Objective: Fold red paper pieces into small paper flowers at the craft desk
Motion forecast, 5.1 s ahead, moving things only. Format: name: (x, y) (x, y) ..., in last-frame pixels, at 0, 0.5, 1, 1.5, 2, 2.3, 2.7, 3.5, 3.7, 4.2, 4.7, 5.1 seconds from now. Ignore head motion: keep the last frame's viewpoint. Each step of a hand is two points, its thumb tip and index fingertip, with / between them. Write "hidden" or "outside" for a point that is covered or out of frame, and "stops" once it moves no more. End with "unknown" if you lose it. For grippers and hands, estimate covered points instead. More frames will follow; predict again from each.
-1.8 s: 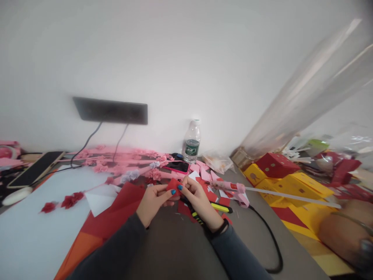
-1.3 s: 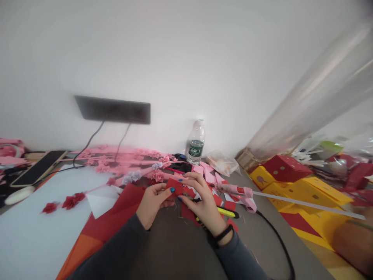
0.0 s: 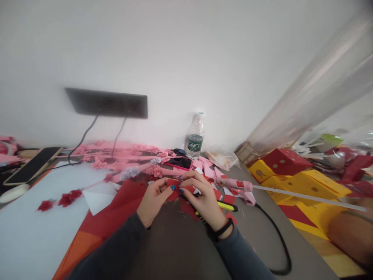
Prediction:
left hand: (179, 185)/(180, 183) (179, 186)/(179, 182) (176, 184)/(178, 181) (179, 187)/(179, 185) (178, 185)/(178, 184) (176, 188)/(171, 177) (178, 186)/(176, 185) (178, 188)/(172, 179) (176, 186)/(172, 177) (175, 187)/(172, 176) (176, 191)/(175, 179) (175, 188)/(175, 184)
right hand: (182, 187)/(180, 189) (182, 186)/(183, 191) (179, 188)/(183, 187) (182, 185)/(185, 190) (181, 186)/(183, 187) (179, 187)/(178, 186) (182, 184)/(182, 188) (179, 187)/(180, 182) (180, 187)/(181, 180) (180, 187)/(179, 181) (183, 182)/(186, 185) (182, 186)/(183, 186)

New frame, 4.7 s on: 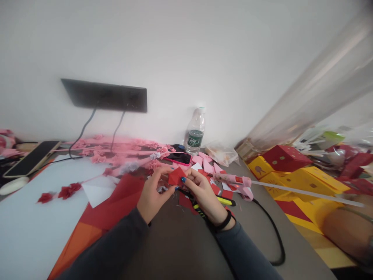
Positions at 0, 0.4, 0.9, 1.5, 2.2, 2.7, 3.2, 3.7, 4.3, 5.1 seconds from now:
small red folded paper: (176, 177) (177, 179) (178, 181) (181, 182) (179, 184) (177, 191) (177, 183) (177, 177) (175, 179) (174, 179)
left hand: (174, 185)/(174, 173) (173, 182)/(174, 179) (172, 181)/(173, 177) (174, 183)/(177, 174) (175, 183)/(174, 179) (175, 180)/(172, 184) (169, 174)/(169, 168) (177, 186)/(176, 183) (177, 184)/(172, 179) (182, 185)/(179, 180)
right hand: (181, 177)/(184, 180) (180, 180)/(182, 181) (177, 184)/(181, 184) (181, 179)/(185, 185) (179, 180)/(182, 184) (174, 185)/(176, 190) (180, 179)/(183, 185) (179, 179)/(180, 182) (181, 179)/(182, 181) (183, 180)/(182, 183)

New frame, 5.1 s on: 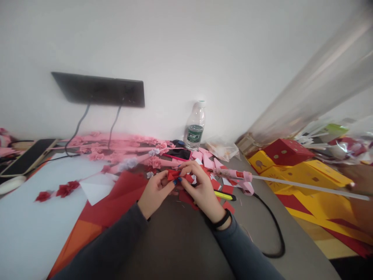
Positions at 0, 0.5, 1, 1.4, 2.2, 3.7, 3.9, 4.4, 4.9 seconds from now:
small red folded paper: (174, 176) (173, 175) (173, 174) (175, 179) (174, 180) (175, 177) (175, 178) (173, 180) (177, 188)
left hand: (181, 181)/(178, 176) (179, 178)/(181, 176) (176, 177)/(179, 177) (179, 182)/(180, 184) (179, 184)/(179, 185) (179, 179)/(181, 177) (180, 182)/(180, 179) (180, 181)/(174, 185) (177, 186)/(179, 188)
right hand: (182, 176)/(182, 179) (182, 176)/(178, 178) (180, 178)/(174, 179) (181, 176)/(180, 180) (182, 177)/(179, 181) (179, 176)/(181, 177) (179, 177)/(181, 177) (179, 177)/(181, 180) (186, 188)/(181, 185)

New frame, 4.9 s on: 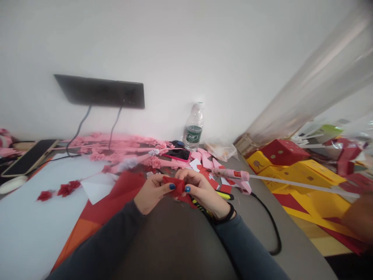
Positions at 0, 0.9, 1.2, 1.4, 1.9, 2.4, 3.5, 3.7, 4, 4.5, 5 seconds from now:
small red folded paper: (177, 187) (175, 176) (176, 177) (176, 177) (178, 178) (175, 174) (174, 176) (173, 179) (173, 181) (175, 178) (174, 183)
left hand: (176, 185)/(179, 187) (174, 177)/(172, 168) (175, 179)/(175, 170) (174, 179)/(175, 171) (177, 179)/(174, 177) (176, 177)/(171, 178) (174, 175)/(178, 176) (173, 174)/(178, 178) (173, 175)/(175, 178) (173, 176)/(173, 178) (175, 176)/(173, 183)
right hand: (185, 186)/(180, 184) (179, 180)/(181, 179) (177, 183)/(173, 165) (179, 181)/(176, 168) (179, 179)/(181, 174) (181, 175)/(183, 172) (181, 177)/(175, 179) (182, 178)/(174, 179) (181, 179)/(174, 181) (176, 178)/(178, 180) (174, 180)/(181, 186)

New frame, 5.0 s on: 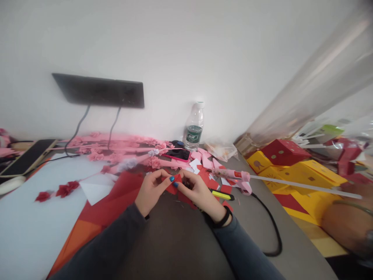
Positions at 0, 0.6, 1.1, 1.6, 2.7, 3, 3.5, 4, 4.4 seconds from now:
small red folded paper: (174, 184) (174, 176) (175, 176) (176, 177) (174, 181) stops
left hand: (175, 176)/(172, 183) (170, 176)/(168, 168) (169, 177)/(173, 171) (172, 175)/(169, 173) (179, 183)/(173, 178) (178, 182)/(170, 180) (175, 185)/(171, 175) (180, 186)/(172, 179) (179, 180)/(172, 175)
right hand: (173, 180)/(181, 187) (176, 176)/(181, 184) (177, 176)/(182, 184) (176, 177)/(181, 185) (177, 177)/(182, 187) (182, 173)/(182, 178) (175, 178)/(177, 184) (176, 177)/(178, 181) (179, 177)/(177, 181)

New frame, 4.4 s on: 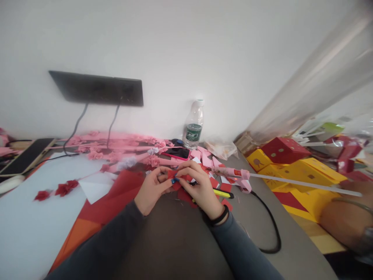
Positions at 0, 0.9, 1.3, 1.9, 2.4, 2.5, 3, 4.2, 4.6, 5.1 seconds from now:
left hand: (178, 179)/(172, 173) (175, 179)/(171, 174) (176, 178)/(171, 180) (171, 177)/(171, 175) (171, 177)/(166, 174) (171, 177)/(166, 175) (172, 177)/(168, 173) (167, 170)/(166, 171) (169, 170)/(167, 171) (173, 178)/(174, 172)
right hand: (178, 176)/(176, 179) (178, 174)/(181, 178) (179, 174)/(179, 174) (178, 174)/(175, 173) (178, 175)/(176, 177) (178, 174)/(176, 176) (178, 174)/(181, 178) stops

